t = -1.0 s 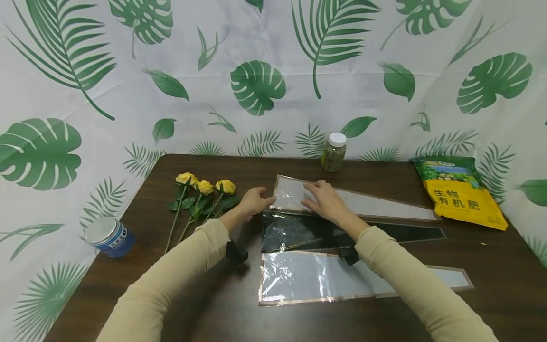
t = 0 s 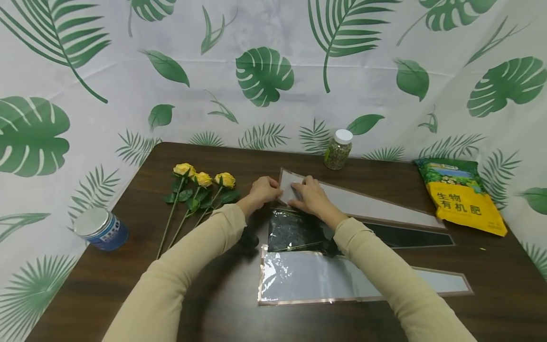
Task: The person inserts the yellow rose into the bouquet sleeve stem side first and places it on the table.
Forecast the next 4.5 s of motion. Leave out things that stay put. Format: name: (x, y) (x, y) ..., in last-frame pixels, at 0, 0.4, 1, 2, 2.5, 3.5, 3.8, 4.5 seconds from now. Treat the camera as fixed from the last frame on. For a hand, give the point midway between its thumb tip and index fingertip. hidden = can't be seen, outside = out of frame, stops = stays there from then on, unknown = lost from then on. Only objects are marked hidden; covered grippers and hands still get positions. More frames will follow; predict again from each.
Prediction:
yellow rose: (215, 199) (215, 199) (215, 199) (215, 199) (212, 203) (241, 132) (238, 133) (254, 154)
pale pink bouquet sleeve: (349, 200) (349, 201) (352, 202) (355, 204) (356, 205) (356, 205) (356, 204) (358, 217)
left hand: (283, 191) (289, 190) (283, 185) (207, 211) (206, 217) (252, 138) (251, 138) (263, 155)
right hand: (292, 193) (295, 183) (301, 182) (304, 182) (304, 183) (305, 182) (304, 182) (297, 177)

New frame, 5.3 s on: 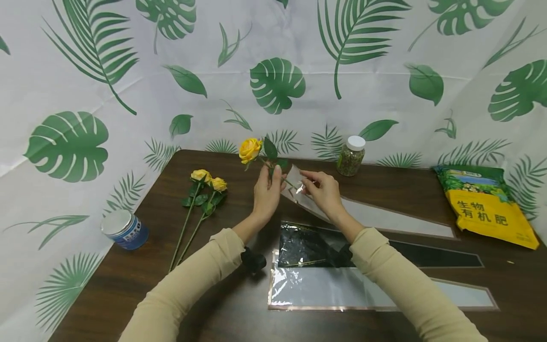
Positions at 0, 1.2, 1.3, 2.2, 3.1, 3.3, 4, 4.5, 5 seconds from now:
yellow rose: (275, 167) (291, 180) (295, 181) (309, 189) (304, 190) (304, 190) (328, 199) (327, 195) (329, 194)
pale pink bouquet sleeve: (365, 214) (366, 213) (366, 213) (369, 211) (373, 213) (372, 219) (378, 219) (372, 208) (371, 205)
left hand: (281, 165) (268, 165) (271, 166) (294, 186) (301, 191) (299, 190) (299, 194) (298, 197) (292, 193)
right hand: (304, 176) (303, 175) (304, 175) (305, 176) (305, 176) (308, 178) (336, 202) (333, 196) (338, 195)

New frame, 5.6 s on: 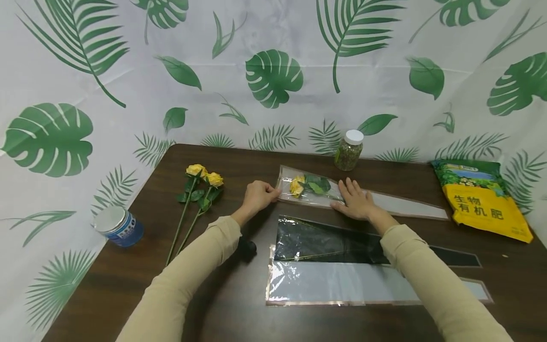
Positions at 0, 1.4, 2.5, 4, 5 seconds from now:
yellow rose: (202, 207) (202, 207) (202, 207) (214, 209) (240, 158)
pale pink bouquet sleeve: (369, 200) (356, 197) stops
black bouquet sleeve: (359, 246) (375, 241) (367, 226) (388, 237) (388, 234)
left hand: (281, 195) (288, 228) (289, 216) (216, 212) (248, 162)
right hand: (337, 192) (311, 225) (307, 211) stops

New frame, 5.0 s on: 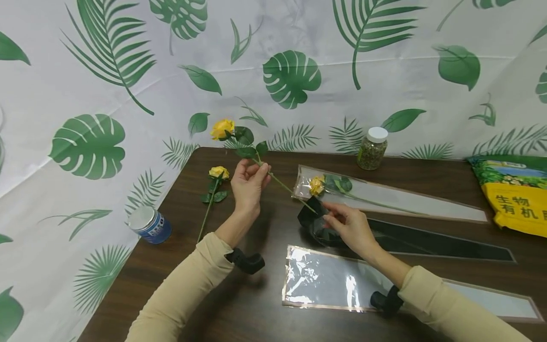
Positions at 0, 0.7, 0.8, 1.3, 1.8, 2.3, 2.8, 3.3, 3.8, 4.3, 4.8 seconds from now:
yellow rose: (257, 160) (283, 185) (285, 188) (289, 197) (291, 197) (297, 204) (294, 201) (302, 206) (304, 209) (308, 211) (309, 210)
black bouquet sleeve: (396, 237) (390, 235) (390, 235) (391, 239) (391, 236) (392, 238) (391, 233) (391, 231) stops
left hand: (265, 163) (290, 186) (292, 189) (300, 197) (292, 194) (303, 204) (294, 198) (303, 205) (296, 202) (298, 205) (291, 201)
right hand: (325, 212) (318, 207) (318, 207) (317, 204) stops

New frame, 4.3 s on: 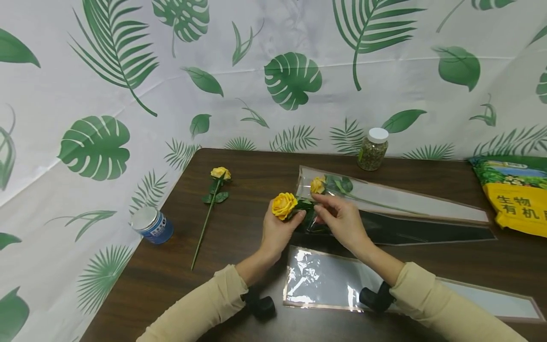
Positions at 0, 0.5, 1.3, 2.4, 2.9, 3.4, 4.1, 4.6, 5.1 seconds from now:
yellow rose: (309, 211) (311, 209) (319, 216) (320, 217) (321, 221) (340, 228) (345, 227) (347, 228) (351, 228)
black bouquet sleeve: (390, 230) (392, 227) (399, 238) (392, 227) (397, 238) (380, 239) (376, 234) stops
left hand: (299, 205) (292, 201) (306, 209) (311, 215) (315, 220) (311, 222) stops
right hand: (316, 202) (319, 201) (318, 200) (316, 202) (316, 204) (364, 234) (364, 229) (366, 231) (369, 232)

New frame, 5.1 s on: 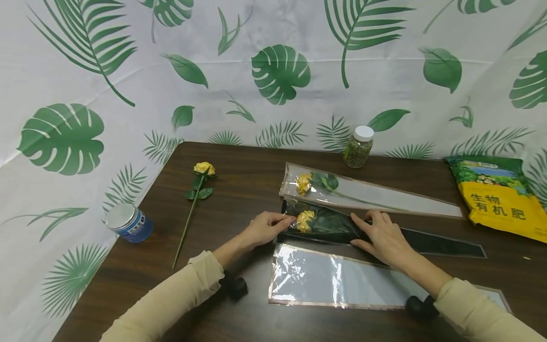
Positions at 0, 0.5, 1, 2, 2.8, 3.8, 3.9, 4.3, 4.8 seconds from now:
yellow rose: (194, 202) (194, 202) (194, 202) (194, 202) (194, 202) (194, 202) (194, 202) (199, 206) (225, 167)
pale blue bouquet sleeve: (375, 284) (375, 284) (375, 284) (394, 280) (407, 290) (390, 284) (394, 285) (395, 289) (387, 287)
left hand: (295, 221) (287, 227) (288, 224) (268, 260) (306, 265) unknown
right hand: (354, 229) (356, 230) (357, 229) (320, 273) (309, 251) (310, 244) stops

